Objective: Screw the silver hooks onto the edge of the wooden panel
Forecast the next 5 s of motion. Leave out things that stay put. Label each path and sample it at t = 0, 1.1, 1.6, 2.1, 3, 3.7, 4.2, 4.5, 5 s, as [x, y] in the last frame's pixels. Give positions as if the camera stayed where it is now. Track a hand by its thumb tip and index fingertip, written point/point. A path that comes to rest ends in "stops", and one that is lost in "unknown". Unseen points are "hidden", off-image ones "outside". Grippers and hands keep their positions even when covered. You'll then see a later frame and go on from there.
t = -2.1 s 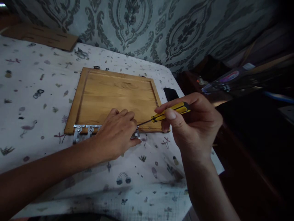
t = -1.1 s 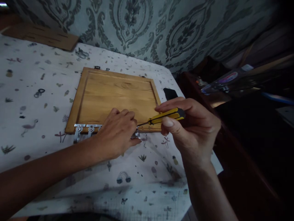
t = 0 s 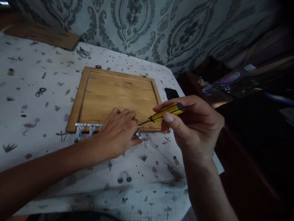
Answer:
yellow and black screwdriver: [162, 114] [167, 119] [165, 120] [161, 118] [160, 113] [164, 117] [184, 120] [161, 123] [154, 126]
right hand: [160, 112]/[165, 105] [172, 112]/[176, 107] [163, 116]/[174, 108] [153, 115]/[163, 115] [150, 116]/[154, 108] [149, 118]/[153, 115] [175, 117]/[170, 110] [156, 124]/[152, 117] [149, 128]/[144, 124]

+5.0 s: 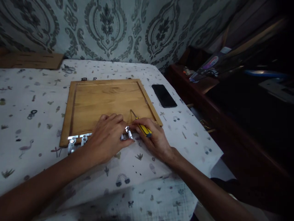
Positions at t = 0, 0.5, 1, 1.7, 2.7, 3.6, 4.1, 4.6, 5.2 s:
yellow and black screwdriver: [141, 125] [139, 125] [140, 117] [144, 84] [139, 112] stops
left hand: [132, 139]/[126, 130] [132, 139]/[125, 131] [148, 133]/[150, 135] [157, 84]/[138, 73] [144, 99]/[149, 96] [142, 101]/[144, 103] [139, 99]/[148, 99] [142, 99]/[151, 96] [141, 101]/[149, 101]
right hand: [137, 128]/[132, 124] [138, 130]/[130, 124] [137, 130]/[132, 128] [137, 128]/[140, 104] [137, 129]/[135, 110] [137, 129]/[134, 111] [138, 129]/[133, 112] stops

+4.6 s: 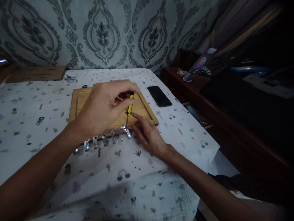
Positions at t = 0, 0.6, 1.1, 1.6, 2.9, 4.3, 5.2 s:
left hand: [133, 99]/[140, 96] [132, 101]/[139, 100] [132, 99]/[139, 99] [133, 99]/[139, 101] [135, 103]/[139, 103] stops

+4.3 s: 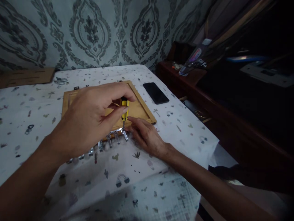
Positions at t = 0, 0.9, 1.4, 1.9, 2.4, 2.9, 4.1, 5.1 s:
yellow and black screwdriver: [124, 114] [124, 115] [124, 109] [123, 103] [124, 104] [127, 105] [127, 105] [131, 107]
left hand: [122, 104]/[133, 105] [129, 104]/[133, 105] [129, 105]/[135, 105] [125, 101]/[136, 100] [125, 103]/[136, 102] [127, 104]/[136, 103] [128, 105]/[137, 100] [131, 105]/[136, 103]
right hand: [131, 129]/[124, 118] [131, 129]/[124, 119] [131, 129]/[123, 120] [131, 129]/[123, 120] [131, 129]/[123, 120] [131, 129]/[123, 120] [131, 128]/[124, 121] [131, 128]/[124, 125]

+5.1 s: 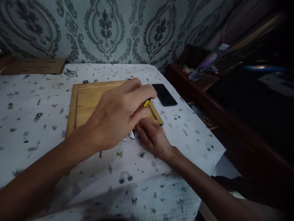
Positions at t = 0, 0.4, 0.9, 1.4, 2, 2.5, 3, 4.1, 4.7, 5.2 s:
yellow and black screwdriver: [146, 105] [144, 104] [145, 104] [144, 104] [143, 102] [143, 101] [142, 103] [139, 105] [142, 102] [141, 99]
left hand: [146, 103]/[152, 102] [145, 105]/[153, 100] [144, 105]/[151, 101] [143, 105]/[150, 102] [143, 104]/[148, 105] [140, 102]/[147, 105] [141, 103]/[149, 104] [142, 104]/[145, 109] [140, 104]/[144, 113] [141, 102]/[143, 108]

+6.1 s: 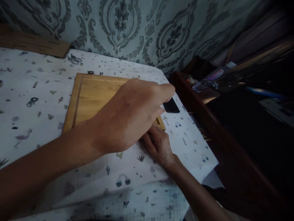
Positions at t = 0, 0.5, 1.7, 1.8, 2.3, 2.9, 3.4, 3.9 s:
yellow and black screwdriver: hidden hidden [161, 101] [159, 103] [158, 103] [153, 114] stops
left hand: [155, 106]/[158, 112] [155, 107]/[158, 112] [163, 103]/[161, 107] [162, 103]/[160, 107] [160, 103]/[163, 107] [157, 103]/[165, 104] [160, 105]/[168, 105] [160, 104]/[167, 105]

